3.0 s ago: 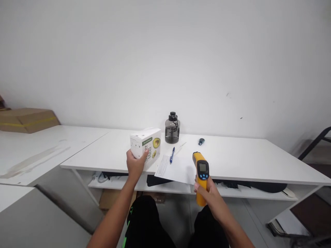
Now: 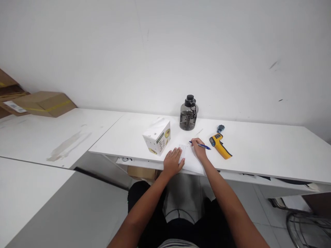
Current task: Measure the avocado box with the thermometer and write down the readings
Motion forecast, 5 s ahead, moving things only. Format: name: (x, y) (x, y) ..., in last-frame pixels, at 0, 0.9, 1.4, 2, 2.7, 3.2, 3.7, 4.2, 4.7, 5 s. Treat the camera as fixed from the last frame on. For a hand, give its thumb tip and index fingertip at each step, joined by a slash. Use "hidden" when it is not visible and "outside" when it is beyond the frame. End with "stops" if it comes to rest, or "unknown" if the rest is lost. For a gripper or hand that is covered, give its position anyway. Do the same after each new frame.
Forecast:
white avocado meal box: (157, 136) (157, 136) (157, 136) (157, 136) (157, 136) (157, 136) (157, 136) (157, 131) (169, 176) (166, 197)
yellow infrared thermometer: (220, 145) (220, 145) (220, 145) (220, 145) (220, 145) (220, 145) (216, 142) (230, 139) (199, 220) (196, 238)
blue pen: hidden (197, 144) (198, 144) (199, 144) (200, 148) (198, 162) (193, 159) stops
left hand: (183, 159)/(183, 150) (183, 159)/(183, 151) (183, 159)/(183, 151) (182, 159)/(183, 151) (181, 158)/(183, 151) (182, 156)/(183, 149) (174, 152)/(169, 143) (160, 146)/(151, 143) (155, 182)/(154, 164) (145, 211)/(149, 175)

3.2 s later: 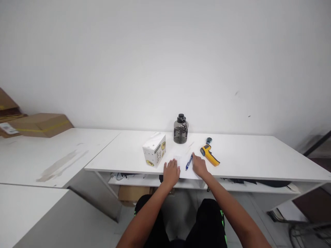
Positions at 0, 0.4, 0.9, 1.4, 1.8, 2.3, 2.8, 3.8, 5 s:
white avocado meal box: (155, 149) (155, 149) (154, 144) (166, 178) (165, 194) (166, 193) (167, 191) (154, 191) (157, 143)
yellow infrared thermometer: (209, 154) (206, 151) (216, 146) (193, 211) (191, 224) (191, 226) (190, 225) (214, 199) (209, 156)
blue pen: (189, 162) (184, 157) (184, 157) (184, 157) (184, 157) (184, 157) (184, 157) (184, 157) (183, 144)
left hand: (178, 166)/(178, 160) (170, 162)/(165, 153) (157, 157)/(148, 155) (155, 182)/(153, 170) (148, 204)/(149, 179) (147, 209)/(150, 180) (148, 209)/(149, 179) (136, 207)/(140, 184) (161, 154)/(150, 150)
right hand: (196, 162)/(192, 152) (207, 156)/(210, 151) (216, 157)/(222, 151) (200, 233)/(185, 204) outside/(188, 214) outside/(188, 214) outside/(188, 216) (222, 212)/(205, 200) (184, 149)/(184, 149)

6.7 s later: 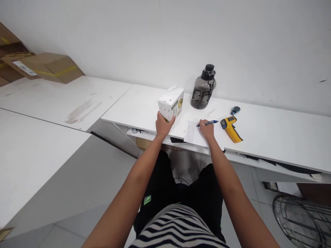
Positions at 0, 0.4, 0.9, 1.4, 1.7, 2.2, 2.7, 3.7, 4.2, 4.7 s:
white avocado meal box: (171, 103) (171, 103) (170, 101) (170, 103) (170, 103) (170, 103) (187, 108) (192, 115) (174, 107) (174, 108)
yellow infrared thermometer: (231, 129) (231, 129) (231, 129) (231, 129) (228, 122) (226, 122) (207, 116) (214, 121) (218, 130) (220, 127)
blue pen: (208, 123) (208, 123) (207, 121) (195, 127) stops
left hand: (174, 117)/(163, 111) (174, 117)/(163, 111) (174, 117)/(162, 111) (173, 117)/(163, 111) (173, 117)/(162, 111) (173, 116)/(163, 112) (183, 117)/(176, 112) (185, 122)/(181, 115) (178, 119)/(165, 114) (178, 121)/(165, 115)
right hand: (201, 120)/(201, 127) (201, 120)/(201, 126) (201, 120)/(200, 127) (201, 122)/(203, 110) (223, 121)/(236, 117) (222, 123)/(228, 120) (217, 117)/(210, 110) (227, 125)/(227, 111) (223, 128)/(219, 116) (231, 122)/(228, 116)

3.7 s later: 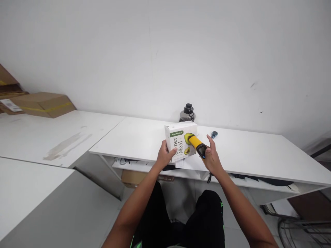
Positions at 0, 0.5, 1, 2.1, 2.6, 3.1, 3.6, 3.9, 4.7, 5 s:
white avocado meal box: (180, 141) (165, 135) (165, 136) (166, 137) (166, 134) stops
yellow infrared thermometer: (198, 145) (203, 152) (205, 150) (217, 151) stops
blue pen: (184, 151) (184, 151) (184, 151) (179, 147) (197, 147) (194, 149) stops
left hand: (176, 148)/(171, 142) (169, 146)/(158, 142) (170, 147)/(158, 143) stops
right hand: (207, 147)/(207, 136) (206, 150)/(202, 140) (212, 144)/(210, 140) (185, 148)/(182, 146) (194, 141)/(193, 148) (188, 146)/(190, 152) stops

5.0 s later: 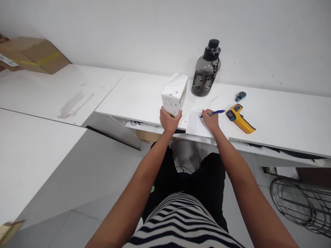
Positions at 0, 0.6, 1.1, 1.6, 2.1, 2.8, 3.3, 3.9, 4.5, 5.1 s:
white avocado meal box: (175, 94) (175, 96) (175, 95) (173, 96) (188, 129) (190, 131) (177, 119) (170, 92) (173, 92) (172, 89)
yellow infrared thermometer: (239, 118) (239, 118) (235, 114) (241, 113) (218, 153) (218, 152) (234, 137) (236, 117) (236, 116) (234, 113)
blue pen: (213, 113) (199, 114) (197, 112) stops
left hand: (179, 111)/(164, 104) (179, 111)/(164, 104) (179, 111)/(164, 105) (177, 110)/(164, 104) (177, 139)/(172, 124) (179, 143)/(174, 129) (174, 128)/(164, 120) (175, 108)/(161, 101) (177, 109)/(161, 98) (176, 104)/(157, 96)
right hand: (203, 110)/(204, 117) (205, 112)/(204, 105) (238, 117)/(245, 113) (234, 120)/(234, 117) (218, 173)/(214, 154) (218, 174)/(213, 155) (232, 146)/(241, 136) (233, 122)/(241, 119) (232, 120)/(240, 118) (231, 117)/(238, 114)

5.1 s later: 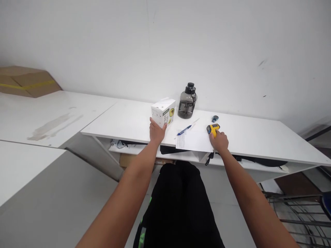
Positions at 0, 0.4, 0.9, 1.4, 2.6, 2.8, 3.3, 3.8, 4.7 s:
blue pen: (184, 130) (184, 130) (190, 124) (196, 130) (195, 130) (196, 130) (197, 130) (198, 130) (183, 131)
left hand: (166, 125)/(150, 118) (166, 124)/(152, 119) (165, 122)/(153, 117) (165, 122)/(154, 117) (165, 122)/(154, 117) (165, 122)/(154, 117) (165, 122)/(155, 117) stops
right hand: (212, 134)/(217, 132) (208, 131)/(207, 122) (189, 126)/(188, 128) (189, 128)/(190, 134) (188, 129)/(190, 135) (188, 129)/(190, 135) (189, 129)/(191, 134) (191, 125)/(190, 131) (200, 127)/(200, 123)

